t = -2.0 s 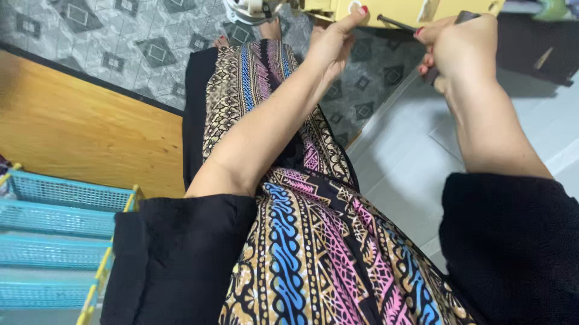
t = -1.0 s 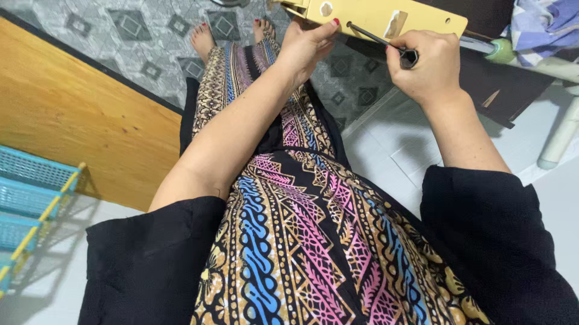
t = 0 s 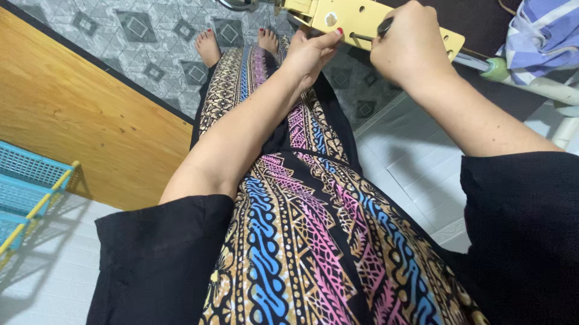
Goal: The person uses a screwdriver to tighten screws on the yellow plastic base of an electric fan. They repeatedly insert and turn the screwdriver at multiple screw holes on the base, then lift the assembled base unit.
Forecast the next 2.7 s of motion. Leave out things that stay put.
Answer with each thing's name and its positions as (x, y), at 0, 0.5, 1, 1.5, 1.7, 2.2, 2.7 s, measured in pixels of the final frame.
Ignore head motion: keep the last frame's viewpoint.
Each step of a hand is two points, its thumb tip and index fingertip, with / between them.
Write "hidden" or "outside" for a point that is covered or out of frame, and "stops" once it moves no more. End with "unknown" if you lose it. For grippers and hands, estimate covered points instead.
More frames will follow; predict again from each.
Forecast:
black T-handle screwdriver: (375, 37) (389, 57) (394, 53) (392, 48) (370, 38) (371, 36) (374, 60)
electric stand fan with yellow plastic housing: (373, 25) (381, 30) (386, 27) (383, 26) (373, 21) (369, 22) (387, 31)
left hand: (336, 35)/(330, 27) (342, 35)/(336, 31) (346, 34)/(339, 32) (346, 33)/(338, 32) (345, 32)/(342, 34) (348, 34)/(343, 27) (347, 33)/(343, 26)
right hand: (383, 36)/(385, 39) (386, 60)/(393, 54) (408, 76)/(408, 70) (407, 67)/(407, 61) (390, 51)/(394, 46) (387, 41)/(388, 33) (372, 64)/(377, 54)

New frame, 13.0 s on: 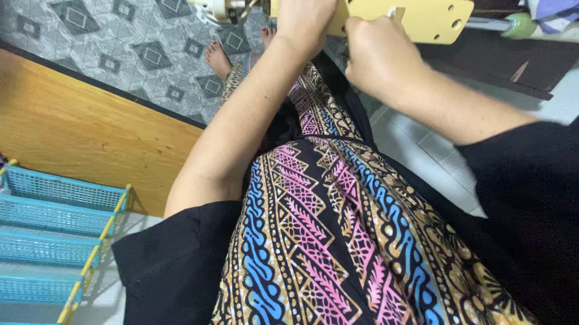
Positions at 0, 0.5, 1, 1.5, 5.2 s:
black T-handle screwdriver: (347, 47) (377, 50) (386, 40) (379, 34) (372, 23)
electric stand fan with yellow plastic housing: (380, 13) (378, 15) (378, 5) hidden outside
right hand: (357, 53)/(357, 39) (376, 50)/(379, 48) (396, 49)/(391, 47) (395, 52)/(389, 47) (383, 31)/(384, 27)

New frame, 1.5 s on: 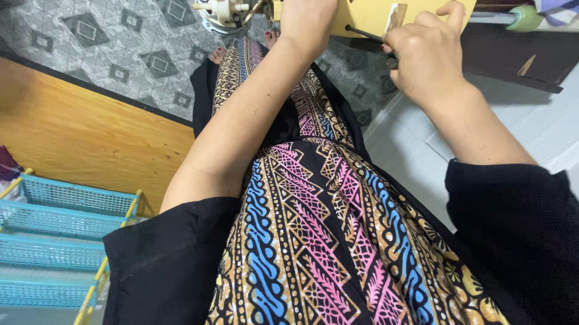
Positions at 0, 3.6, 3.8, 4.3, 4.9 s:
black T-handle screwdriver: (381, 41) (375, 30) (358, 26) (365, 44) (367, 59)
right hand: (397, 59)/(391, 53) (385, 37)/(386, 33) (376, 45)/(381, 44) (369, 51)/(368, 47) (377, 38)/(378, 38)

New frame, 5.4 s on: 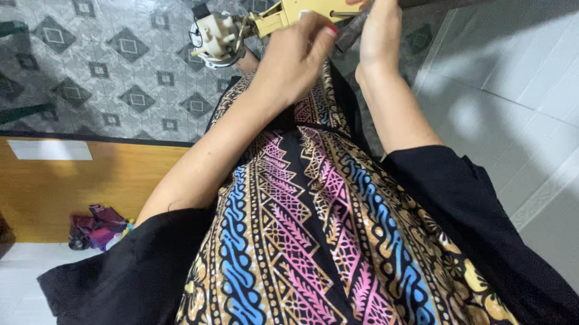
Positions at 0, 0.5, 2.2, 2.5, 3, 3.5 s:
black T-handle screwdriver: (351, 22) (352, 36) (363, 21) (358, 37) (339, 43) (339, 72)
electric stand fan with yellow plastic housing: (330, 9) (330, 9) hidden (363, 6) (354, 13) (349, 21)
left hand: (330, 38)/(329, 23) (360, 38)/(357, 28) unknown
right hand: outside/(357, 8) (369, 43)/(351, 8) (375, 25)/(373, 24) (384, 42)/(375, 33) (354, 45)/(346, 47) (326, 67)/(329, 57)

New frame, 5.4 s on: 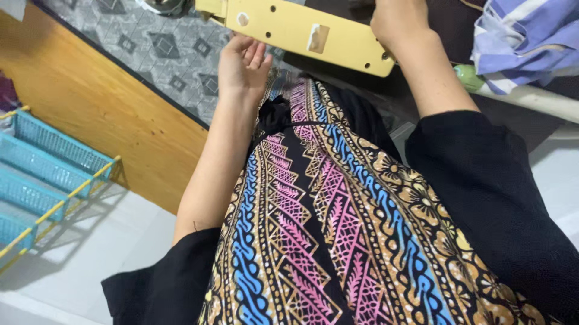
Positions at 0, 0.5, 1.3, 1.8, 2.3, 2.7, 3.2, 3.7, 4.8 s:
electric stand fan with yellow plastic housing: (306, 36) (301, 31) (301, 38) (332, 31) (344, 34) (327, 31) (317, 31) (336, 25) (321, 15)
left hand: (247, 38)/(251, 34) (251, 43)/(250, 40) (242, 35)/(249, 38) (307, 47)/outside (321, 44)/(337, 14) (337, 61)/outside (354, 58)/(378, 20) (321, 33)/outside outside/(264, 6)
right hand: (382, 9)/(381, 6) (314, 57)/(313, 14) (310, 63)/(309, 19) (373, 63)/(380, 16) (378, 64)/(387, 28) (389, 77)/(411, 18) (394, 71)/(411, 31) (372, 55)/outside (427, 66)/(438, 37)

